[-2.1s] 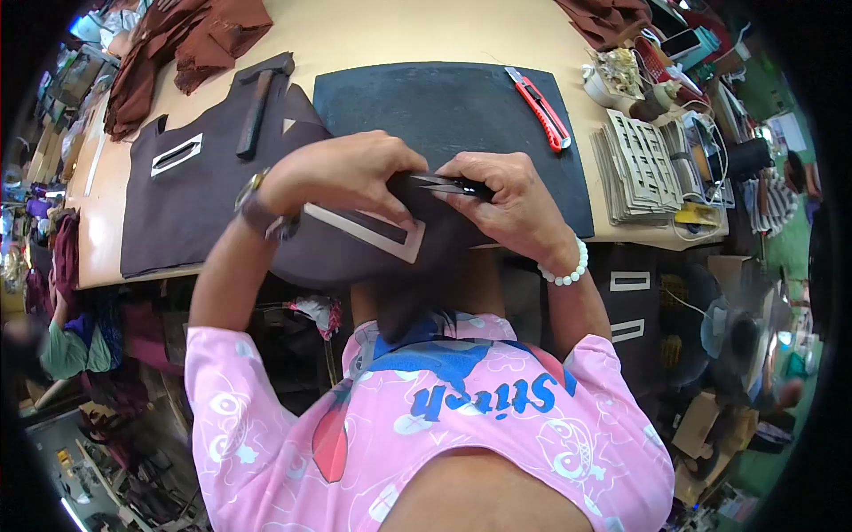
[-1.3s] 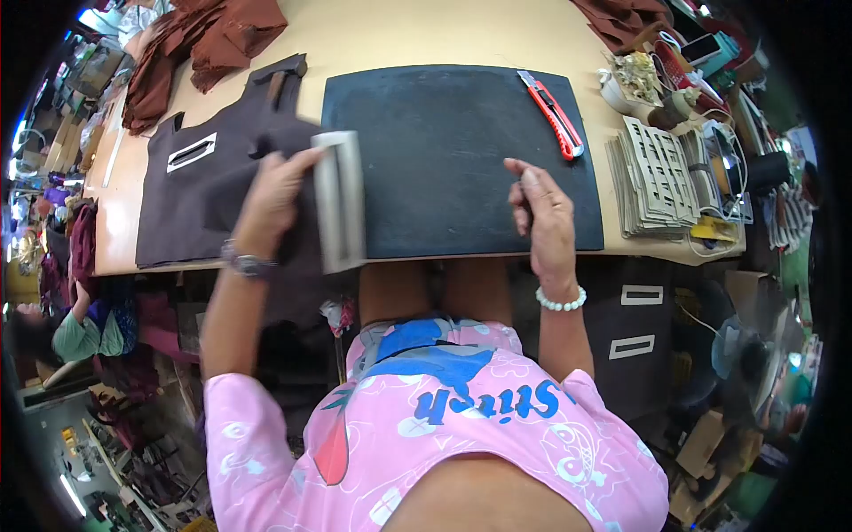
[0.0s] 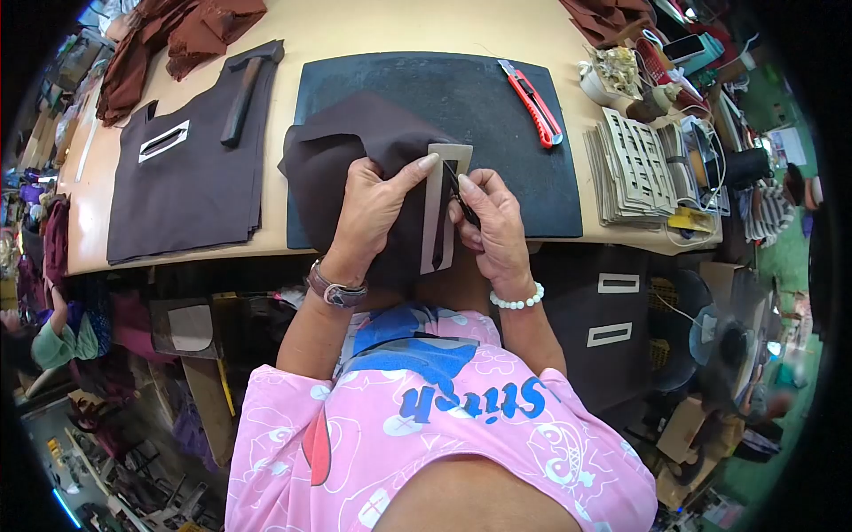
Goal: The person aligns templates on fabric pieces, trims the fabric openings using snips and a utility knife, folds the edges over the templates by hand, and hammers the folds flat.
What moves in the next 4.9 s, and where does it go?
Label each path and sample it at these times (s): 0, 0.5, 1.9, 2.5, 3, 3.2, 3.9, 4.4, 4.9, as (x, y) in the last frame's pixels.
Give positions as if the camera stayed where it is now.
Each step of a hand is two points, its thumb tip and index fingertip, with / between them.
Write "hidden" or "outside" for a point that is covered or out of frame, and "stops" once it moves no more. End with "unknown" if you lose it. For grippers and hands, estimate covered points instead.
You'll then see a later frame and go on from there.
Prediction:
dark brown fabric panel with slot template: (373, 173) (372, 171) (379, 169) (361, 164) (355, 158) (360, 158) (370, 166) (372, 184) (365, 206)
black thread snips: (462, 199) (450, 197) hidden (542, 176) stops
left hand: (433, 162)/(433, 160) (422, 150)/(426, 151) (427, 152)/(429, 151) (416, 157)/(423, 154) (418, 158)/(426, 158) (416, 160)/(426, 160) (407, 161)/(420, 163) (363, 133)/(365, 121) (325, 191)/(313, 170)
right hand: (464, 177)/(466, 184) (462, 189)/(458, 199) (502, 179)/(510, 173) (442, 168)/(438, 152) (435, 154)/(439, 147) (428, 149)/(434, 143) (419, 138)/(417, 128) (434, 217)/(436, 185) (454, 195)/(445, 162)

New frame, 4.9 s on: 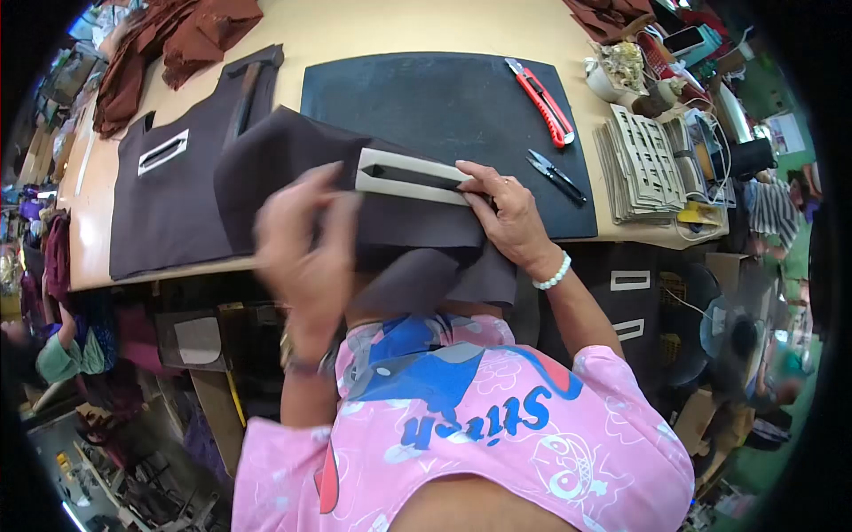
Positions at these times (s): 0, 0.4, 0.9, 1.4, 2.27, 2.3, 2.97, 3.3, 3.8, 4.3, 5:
dark brown fabric panel with slot template: (379, 213) (381, 231) (390, 222) (388, 222) (349, 223) (348, 224) (324, 210) (332, 83) (400, 134) (413, 146) (424, 145)
left hand: (341, 200)/(327, 178) (434, 180)/(441, 160) (395, 204)/(402, 191) (394, 204)/(400, 193) (337, 217)/(330, 203) (336, 218)/(330, 203) (308, 200)/(293, 176) (384, 149)/(380, 96) (440, 192)/(440, 152) (424, 199)/(426, 182) (422, 201)/(427, 189)
right hand: (470, 199)/(461, 166) (465, 197)/(461, 164) (477, 211)/(466, 191) (461, 187)/(466, 147) (391, 191)/(401, 140) (400, 189)/(412, 138) (300, 127)/(301, 116) (456, 55)/(458, 41) (616, 166)/(644, 147) (462, 185)/(458, 168) (481, 203)/(476, 188)

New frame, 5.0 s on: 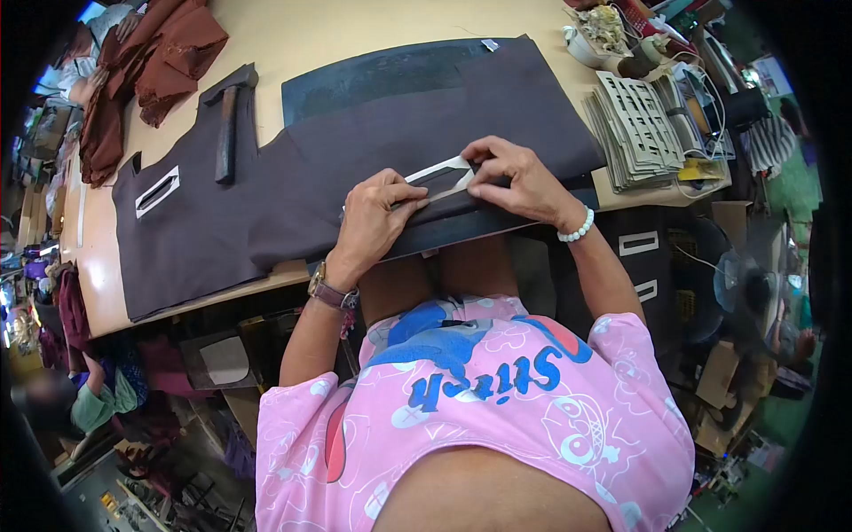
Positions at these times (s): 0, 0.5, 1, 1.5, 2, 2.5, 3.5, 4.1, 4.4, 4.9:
dark brown fabric panel with slot template: (413, 146) (411, 152) (400, 155) (395, 157) (379, 159) (387, 152) (383, 153) (164, 171) (154, 139) (120, 69)
left hand: (420, 203)/(422, 189) (372, 224)/(370, 216) (359, 233)/(356, 224) (359, 233)/(355, 224) (356, 234)/(341, 224) (356, 239)/(340, 227) (275, 141)/(271, 132) (70, 256)/(74, 254) (65, 214)/(64, 215) (49, 152)/(55, 152)
right hand: (478, 196)/(471, 181) (449, 175)/(448, 132) (433, 186)/(431, 139) (407, 194)/(404, 149) (381, 210)/(374, 165) (366, 223)/(355, 182) (293, 129)/(290, 107) (261, 41)/(249, 39) (219, 23)/(229, 14) outside

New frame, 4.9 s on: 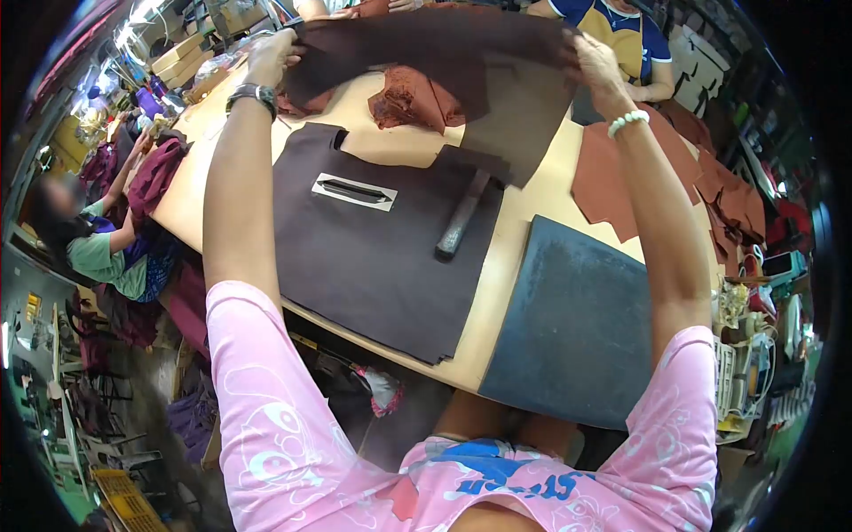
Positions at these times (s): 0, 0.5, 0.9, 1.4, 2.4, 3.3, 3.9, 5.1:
dark brown fabric panel with slot template: (439, 60) (418, 124) (435, 89) (395, 180) (366, 246) (374, 244) (382, 242) (382, 242)
hammer with wooden handle: (463, 210) (463, 210) (463, 210) (463, 210) (463, 210) (463, 210) (463, 210) (436, 252)
left hand: (293, 35)/(296, 43) (286, 69)/(286, 75) (295, 63)/(291, 65) (237, 185)/(245, 187) (247, 234)/(229, 220) (300, 147)/(290, 137) (404, 205)/(393, 179) (419, 216)/(392, 178)
right hand: (567, 34)/(558, 31) (533, 55)/(526, 58) (558, 29)/(544, 31) (498, 226)/(497, 209) (438, 310)/(445, 284) (433, 308)/(437, 276) (492, 263)/(508, 225) (425, 269)/(447, 237)

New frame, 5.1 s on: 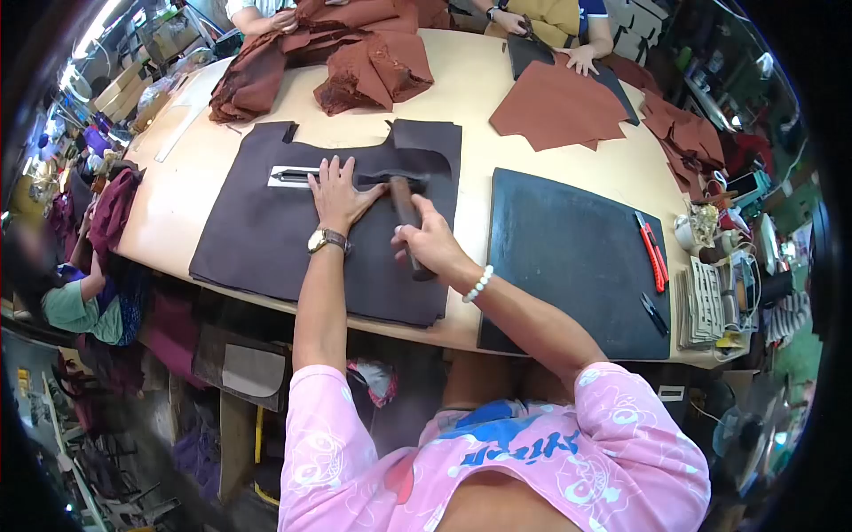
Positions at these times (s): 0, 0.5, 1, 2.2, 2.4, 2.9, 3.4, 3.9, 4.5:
hammer with wooden handle: (406, 215) (427, 180) stops
dark brown fabric panel with slot template: hidden hidden (664, 452) (644, 451) (658, 452) (681, 448) (646, 448) (644, 471) (644, 471)
dark brown fabric panel with slot template: hidden hidden (674, 390) (674, 390) (674, 390) (674, 390) (674, 390) (673, 410) (658, 392)
left hand: (382, 189)/(349, 158) (383, 184)/(351, 158) (393, 170)/(375, 135) (576, 322)/(572, 289) (575, 321)/(576, 293) (648, 424)/(639, 394) (625, 401)/(617, 387) (676, 431)/(667, 426) (697, 379)/(694, 373)
right hand: (398, 231)/(413, 200) (432, 279)/(433, 248) (622, 437)/(633, 420) (691, 474)/(692, 464) (697, 459)/(695, 451) (670, 426)/(668, 426) (647, 475)/(646, 489) (647, 438)/(653, 437) (693, 410)/(710, 404)

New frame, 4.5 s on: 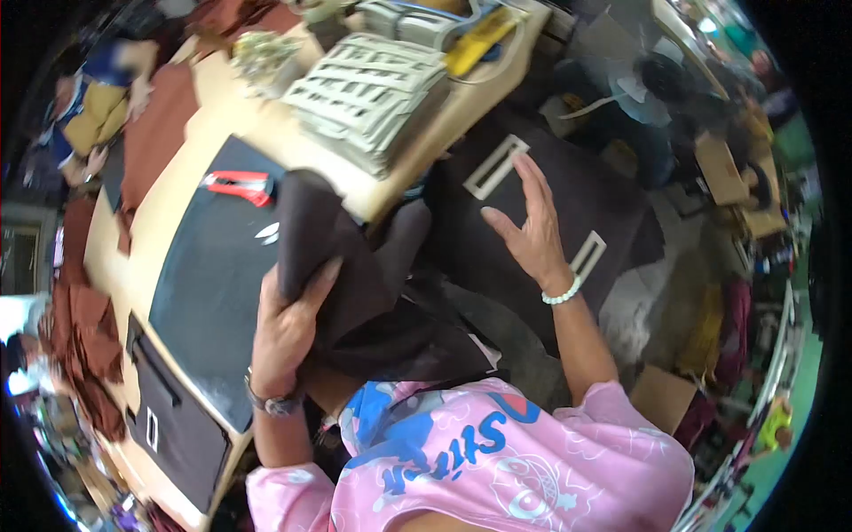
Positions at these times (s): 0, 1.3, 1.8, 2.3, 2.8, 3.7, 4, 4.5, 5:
black thread snips: (269, 233) (269, 233) (269, 233) (275, 234) (261, 273) (276, 252) (281, 246) stops
red utility knife: (240, 185) (240, 185) (240, 185) (240, 185) (240, 185) (240, 185) (240, 185) (235, 180) (205, 205)
dark brown fabric panel with slot template: (373, 293) (109, 314) (206, 371) (213, 357) (215, 350) (180, 354) (187, 349) (189, 357) (188, 406)
left hand: (338, 268)/(343, 251) (127, 438)/(104, 420) (246, 473)/(232, 448) (298, 324)/(246, 296) (299, 289)/(259, 271) (103, 320)/(102, 296) (111, 310)/(110, 290) (155, 311)/(125, 294) (213, 340)/(164, 339)
right hand: (480, 215)/(517, 155) (138, 241)/(117, 248) (281, 300)/(263, 302) (279, 246)/(259, 222) (265, 287)/(245, 267) unknown

